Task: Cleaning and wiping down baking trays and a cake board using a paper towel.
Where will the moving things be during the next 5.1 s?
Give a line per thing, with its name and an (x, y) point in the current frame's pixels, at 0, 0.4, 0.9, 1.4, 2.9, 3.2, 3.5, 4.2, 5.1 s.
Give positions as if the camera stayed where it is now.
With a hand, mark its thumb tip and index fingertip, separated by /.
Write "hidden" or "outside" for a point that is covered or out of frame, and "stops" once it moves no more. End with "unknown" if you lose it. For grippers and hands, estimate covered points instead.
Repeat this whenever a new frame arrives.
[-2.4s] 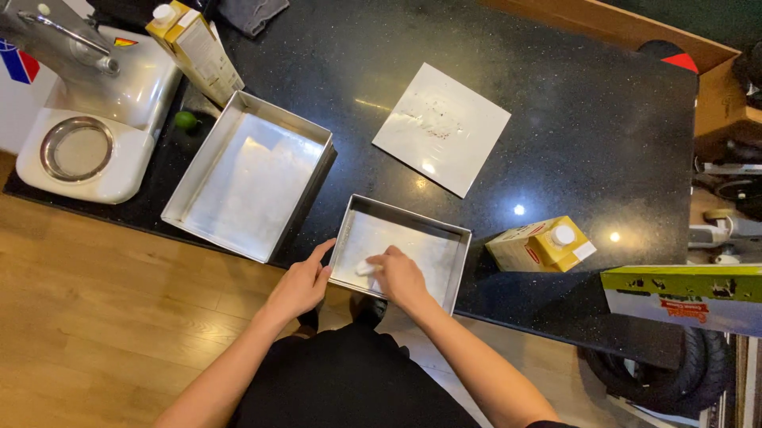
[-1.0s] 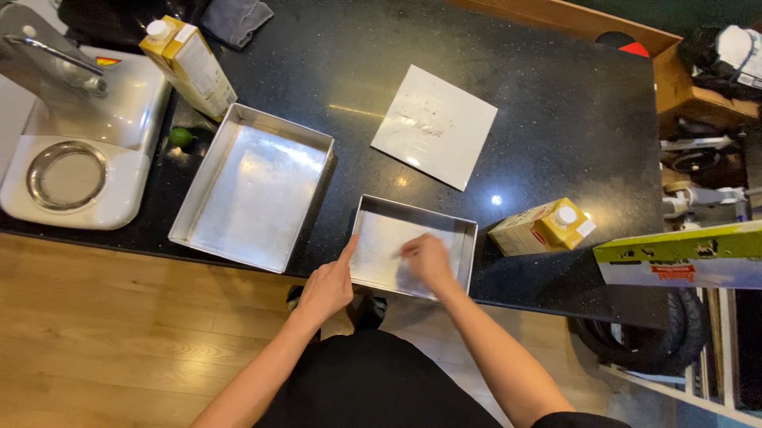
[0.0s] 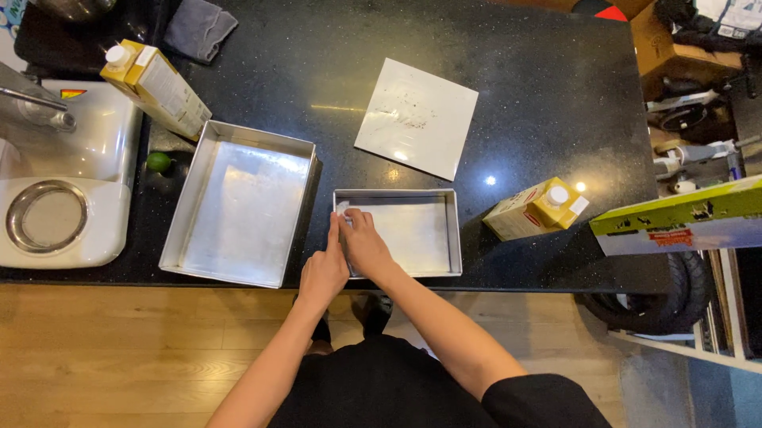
small metal baking tray: (398, 233) (388, 229) (393, 229) (394, 231) (386, 230) (387, 230) (389, 233) (383, 228) (381, 237)
small crumpled paper towel wad: (343, 209) (427, 196) (368, 235) (345, 242) (410, 198) (412, 197) (415, 195) (420, 192) hidden
right hand: (344, 243)/(337, 219) (427, 213)/(429, 208) (382, 242)/(364, 239) (356, 250)/(351, 253) (418, 201)/(417, 196) (431, 240)/(430, 245) (360, 261)/(366, 257) (434, 202)/(436, 203) (416, 270)/(422, 265)

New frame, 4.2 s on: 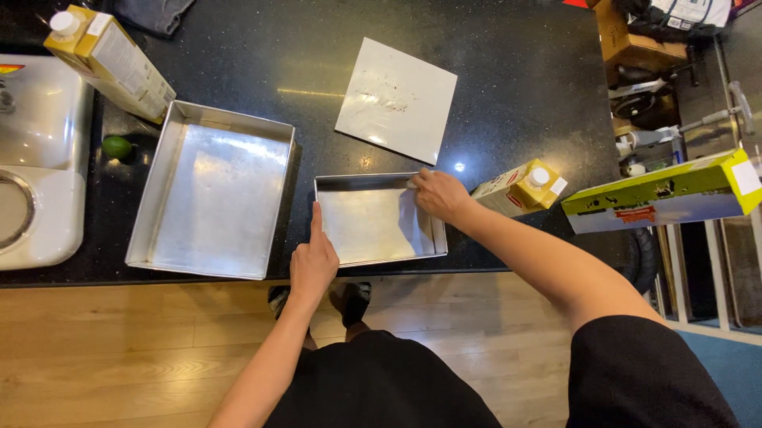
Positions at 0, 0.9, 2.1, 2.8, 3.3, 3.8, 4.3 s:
small metal baking tray: (380, 219) (377, 227) (380, 236) (371, 232) (371, 232) (374, 222) (361, 211)
small crumpled paper towel wad: (413, 183) hidden hidden (312, 207) hidden hidden hidden
left hand: (322, 238)/(316, 202) (320, 241)/(316, 205) (312, 247)/(317, 211) (310, 255)/(309, 220) (315, 259)/(310, 219) (320, 250)/(313, 217) (308, 235)/(302, 199)
right hand: (427, 192)/(428, 194) (410, 261)/(416, 257) (319, 262)/(329, 256) (316, 205)/(317, 204) (409, 205)/(407, 208) (312, 189)/(320, 197) (385, 187)/(385, 183)

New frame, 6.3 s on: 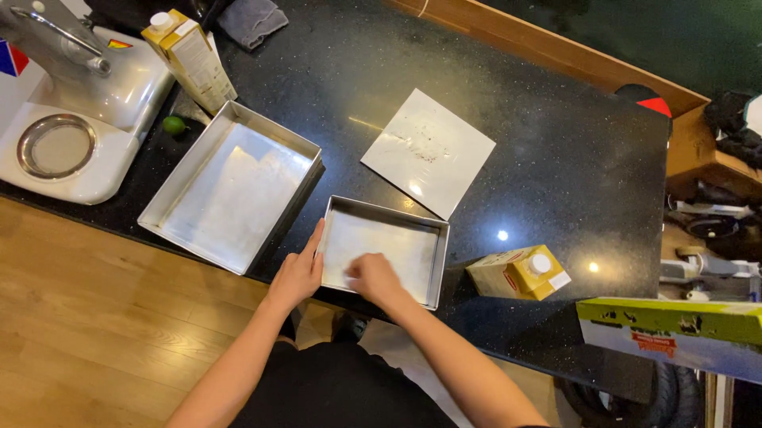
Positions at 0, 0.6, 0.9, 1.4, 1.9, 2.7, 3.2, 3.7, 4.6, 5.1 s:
small metal baking tray: (383, 252) (320, 258) (320, 258) (320, 258) (320, 258) (320, 258) (320, 258) (320, 258) (269, 296) (273, 255)
large metal baking tray: (232, 187) (232, 187) (232, 187) (232, 187) (232, 187) (232, 187) (232, 187) (232, 187) (171, 269) (212, 286)
small crumpled paper towel wad: (351, 279) (316, 338) (248, 150) hidden hidden hidden hidden hidden hidden hidden
white paper towel sheet: (190, 108) (190, 108) (190, 108) (190, 108) (186, 143) (181, 186) (327, 171) (368, 227) (310, 305) (320, 320)
yellow carton with white cap: (190, 62) (190, 62) (190, 62) (190, 62) (137, 188) (123, 173) stops
left hand: (313, 267)/(318, 227) (271, 394)/(258, 359) (240, 394)/(228, 370) (183, 337)/(175, 324) (195, 244)/(156, 224) (178, 280)/(144, 275) (226, 280)/(218, 281) (207, 282)/(184, 292) (128, 373)/(138, 392) (187, 379)/(205, 405)
right hand: (349, 291)/(345, 281) (314, 339)/(311, 326) (257, 152)/(268, 152) (281, 178)/(282, 175) (296, 243)/(301, 242) (213, 205)/(215, 216) (388, 237)/(389, 235) (391, 279)/(392, 267) (306, 327)/(311, 333) (320, 340)/(325, 351)

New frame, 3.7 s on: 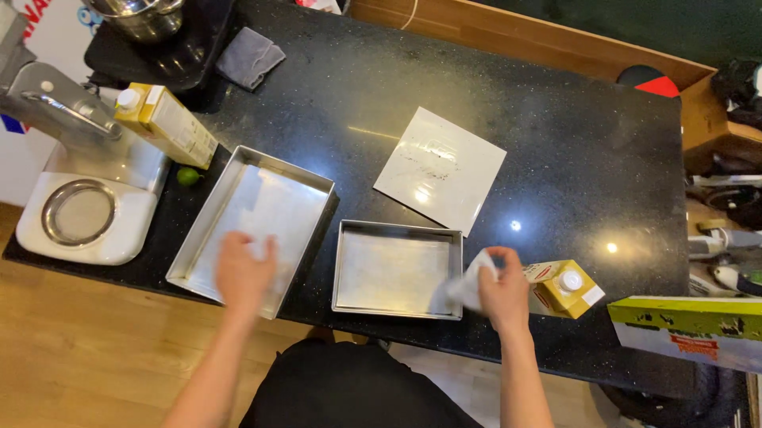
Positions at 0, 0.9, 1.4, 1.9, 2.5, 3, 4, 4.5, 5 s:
small metal baking tray: (398, 270) (336, 267) (352, 165) stops
large metal baking tray: (252, 231) (230, 237) (271, 270) (287, 135) stops
white square cake board: (439, 170) (439, 170) (439, 170) (439, 170) (445, 162) (418, 173) (465, 123) stops
white paper towel sheet: (473, 282) (376, 319) (385, 349) (446, 300) (472, 263) (450, 263) (749, 291) (757, 282) (737, 316)
yellow carton with white cap and red logo: (560, 289) (560, 289) (560, 289) (560, 289) (560, 289) (560, 289) (660, 234) (668, 229) (660, 242)
left hand: (272, 243)/(251, 247) (204, 321)/(213, 339) (250, 354)/(264, 385) (297, 367)/(297, 409) (402, 176)/(376, 163) (391, 221)/(364, 199) (536, 217)/(549, 187) (620, 218)/(625, 184) (616, 237)/(595, 186)
right hand: (484, 275)/(488, 257) (374, 297)/(379, 301) (387, 321)/(391, 329) (451, 281)/(453, 270) (456, 229)/(469, 220) (447, 223)/(463, 219) (603, 232)/(584, 223) (609, 228)/(589, 208) (673, 298)/(659, 268)

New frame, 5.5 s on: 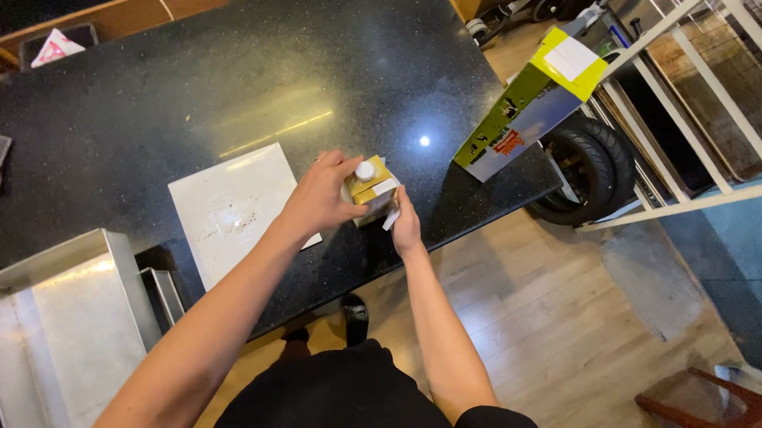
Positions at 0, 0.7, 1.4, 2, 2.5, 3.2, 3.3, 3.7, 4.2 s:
white paper towel sheet: (392, 216) (383, 129) (222, 180) (229, 178) (257, 205) (253, 194) (253, 192) (260, 188) (315, 116)
yellow carton with white cap and red logo: (371, 190) (283, 156) stops
left hand: (369, 213)/(362, 164) (204, 251)/(176, 231) (215, 258)/(191, 226) (181, 224)/(185, 205) (215, 218)/(187, 202) (226, 208)/(196, 180) (231, 208)/(202, 180) (238, 210)/(225, 172) (225, 252)/(200, 231)
right hand: (400, 183)/(377, 188) (377, 188)/(373, 168) (198, 210)/(220, 189) (248, 152)/(217, 153) (278, 191)/(278, 181) (278, 181)/(286, 172) (279, 177)/(288, 169) (274, 177)/(279, 174) (316, 141)/(317, 115)

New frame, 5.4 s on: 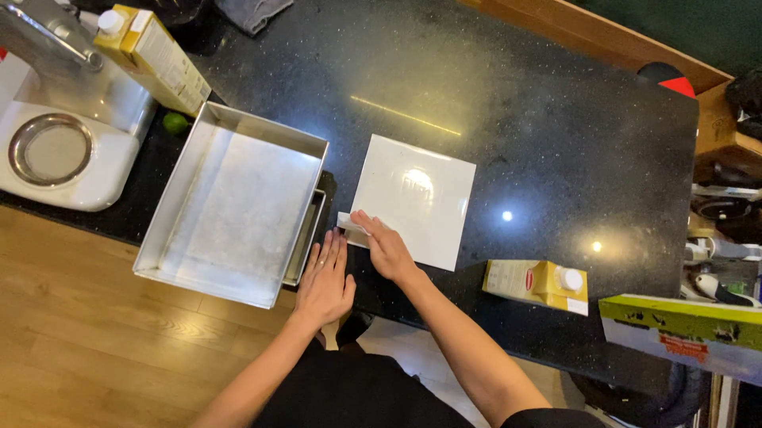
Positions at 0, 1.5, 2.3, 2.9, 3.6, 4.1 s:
white paper towel sheet: (351, 224) (346, 193) (358, 124) (311, 164) (303, 187) (298, 204)
left hand: (351, 274)/(344, 236) (306, 194)/(332, 194) (306, 217)/(304, 211) (308, 226)/(304, 211) (301, 248)/(302, 224) (291, 265)/(301, 241)
right hand: (371, 234)/(353, 214) (359, 202)/(351, 192) (360, 147)/(354, 124) (323, 182)/(309, 163) (310, 206)/(301, 189) (307, 206)/(294, 205)

